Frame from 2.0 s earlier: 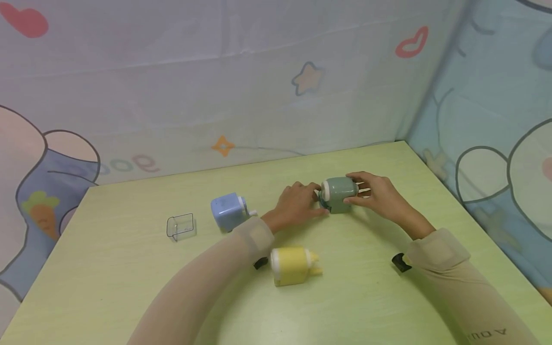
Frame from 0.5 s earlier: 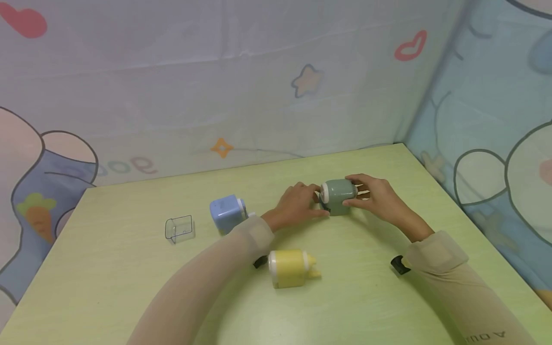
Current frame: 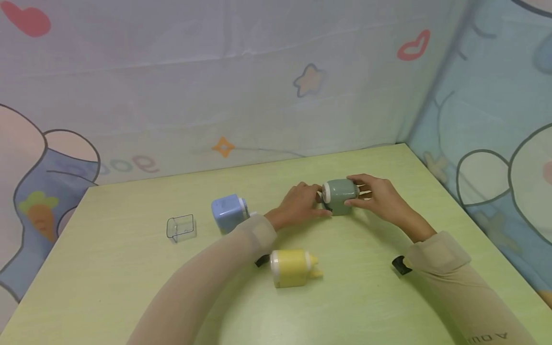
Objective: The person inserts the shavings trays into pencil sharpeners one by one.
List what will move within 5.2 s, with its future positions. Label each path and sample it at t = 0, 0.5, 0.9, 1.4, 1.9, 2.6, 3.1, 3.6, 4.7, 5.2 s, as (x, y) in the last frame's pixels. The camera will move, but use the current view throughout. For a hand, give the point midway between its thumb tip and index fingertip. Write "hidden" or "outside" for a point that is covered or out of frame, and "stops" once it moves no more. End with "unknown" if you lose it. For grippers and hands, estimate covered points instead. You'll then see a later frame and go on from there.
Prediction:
left hand: (331, 201) (331, 201) (332, 204) (333, 204) (332, 204) (329, 203) (326, 208) (323, 215) (309, 222) (304, 224)

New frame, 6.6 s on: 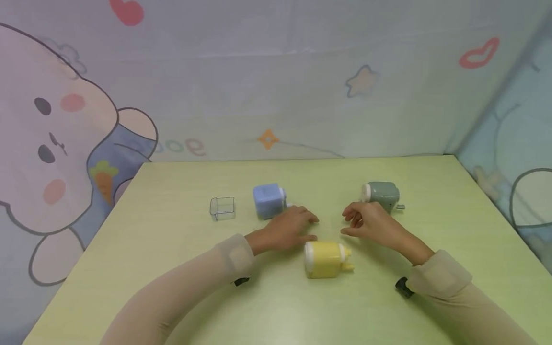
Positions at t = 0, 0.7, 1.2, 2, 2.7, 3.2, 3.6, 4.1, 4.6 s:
left hand: (321, 226) (312, 225) (305, 226) (293, 229) (283, 231) (276, 232) (271, 233) (265, 234) (259, 235)
right hand: (345, 220) (340, 218) (335, 217) (330, 213) (323, 209) (317, 207) (310, 207) (304, 206) (300, 203)

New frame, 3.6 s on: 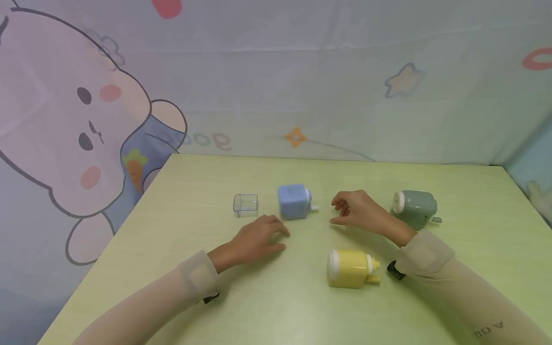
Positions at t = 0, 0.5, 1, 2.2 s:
left hand: (293, 235) (287, 236) (280, 235) (258, 233)
right hand: (335, 211) (329, 210) (325, 207) (312, 196)

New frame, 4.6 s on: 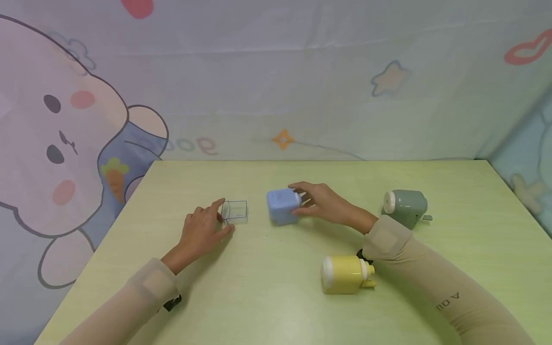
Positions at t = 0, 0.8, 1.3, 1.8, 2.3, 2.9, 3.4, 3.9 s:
clear plastic shavings tray: (235, 212) (234, 211) (234, 212) (237, 213) (241, 215) (244, 215) (247, 217) (250, 216)
left hand: (240, 209) (239, 209) (239, 210) (242, 211) (244, 212) (248, 213) (250, 214) (253, 214)

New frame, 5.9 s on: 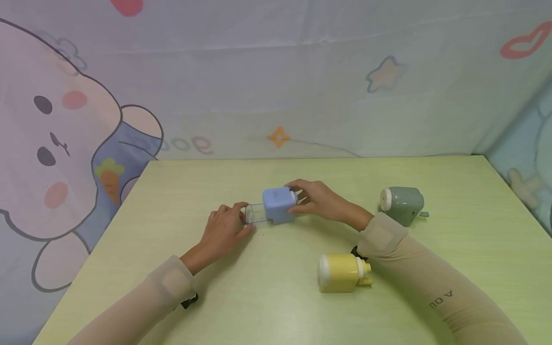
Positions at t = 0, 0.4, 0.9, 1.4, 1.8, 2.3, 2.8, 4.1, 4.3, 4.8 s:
left hand: (260, 211) (262, 211) (265, 210) (267, 209) (268, 209) (269, 210) (270, 210) (272, 210) stops

